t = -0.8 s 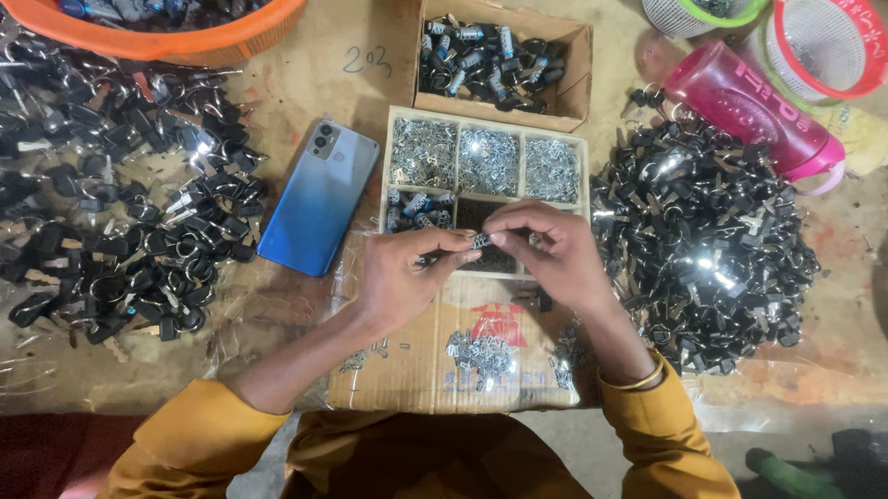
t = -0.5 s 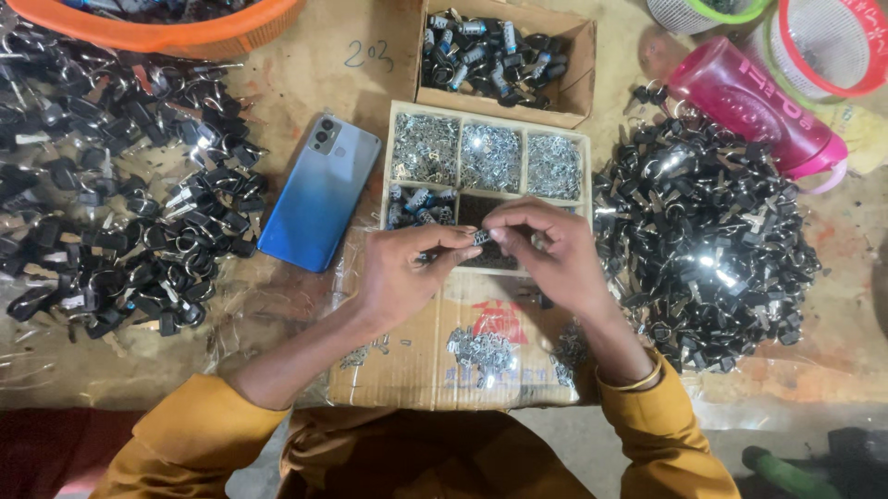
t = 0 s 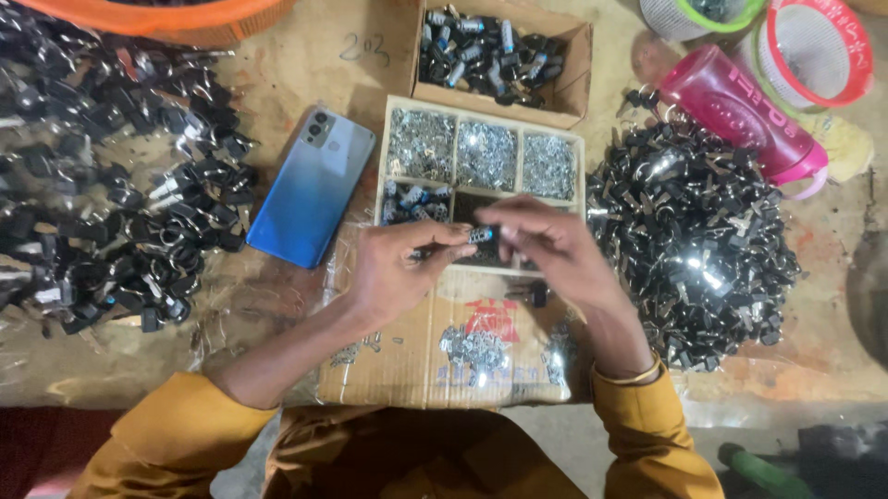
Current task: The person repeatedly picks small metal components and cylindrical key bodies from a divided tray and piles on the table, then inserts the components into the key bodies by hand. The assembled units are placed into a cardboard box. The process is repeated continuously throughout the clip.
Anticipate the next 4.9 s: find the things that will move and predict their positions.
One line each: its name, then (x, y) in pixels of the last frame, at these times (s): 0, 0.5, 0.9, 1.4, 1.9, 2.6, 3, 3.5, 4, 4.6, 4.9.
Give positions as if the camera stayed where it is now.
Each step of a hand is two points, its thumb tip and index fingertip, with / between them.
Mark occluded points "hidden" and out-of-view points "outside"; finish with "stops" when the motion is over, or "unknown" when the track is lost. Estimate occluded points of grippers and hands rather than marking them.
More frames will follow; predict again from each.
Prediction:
small silver lock cylinder with blue tip: (480, 236) (474, 248) (472, 326) (446, 433) (444, 420) (431, 419) (364, 424) (401, 425) (404, 426) (356, 433) (418, 434)
left hand: (460, 251)/(461, 239) (459, 262)/(457, 246) (449, 338)/(446, 323) (436, 446)/(432, 421) (434, 435)/(429, 413) (421, 439)/(417, 421) (360, 443)/(350, 427) (393, 444)/(387, 425) (395, 445)/(387, 429) (351, 453)/(342, 436) (408, 454)/(405, 430)
right hand: (505, 240)/(484, 218) (535, 313)/(536, 302) (545, 371)/(559, 358) (514, 432)/(535, 393) (494, 436)/(495, 425) (444, 433)/(444, 418) (396, 447)/(399, 403) (438, 436)/(439, 422) (421, 440)/(439, 417) (399, 462)/(393, 443) (451, 448)/(449, 440)

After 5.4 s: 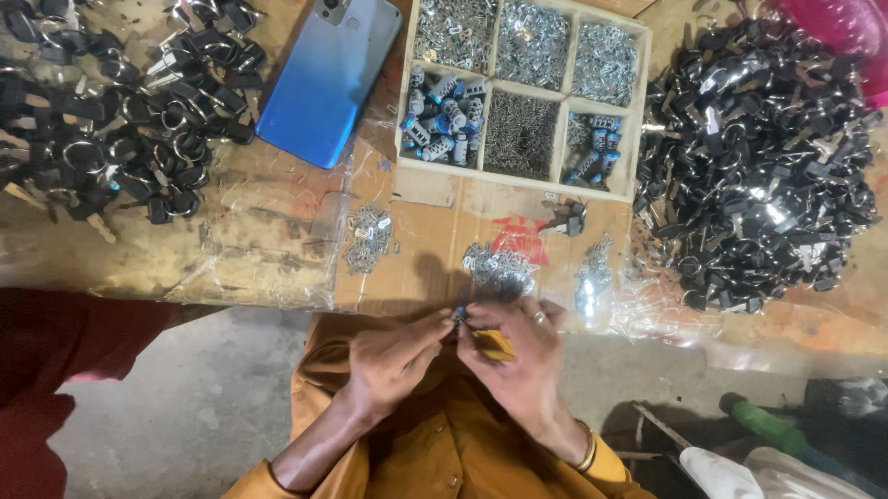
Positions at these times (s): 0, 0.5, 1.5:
small silver lock cylinder with blue tip: (458, 316) (436, 317) (444, 317)
left hand: (438, 338)/(442, 322) (429, 335)/(423, 312) (428, 336)/(427, 318)

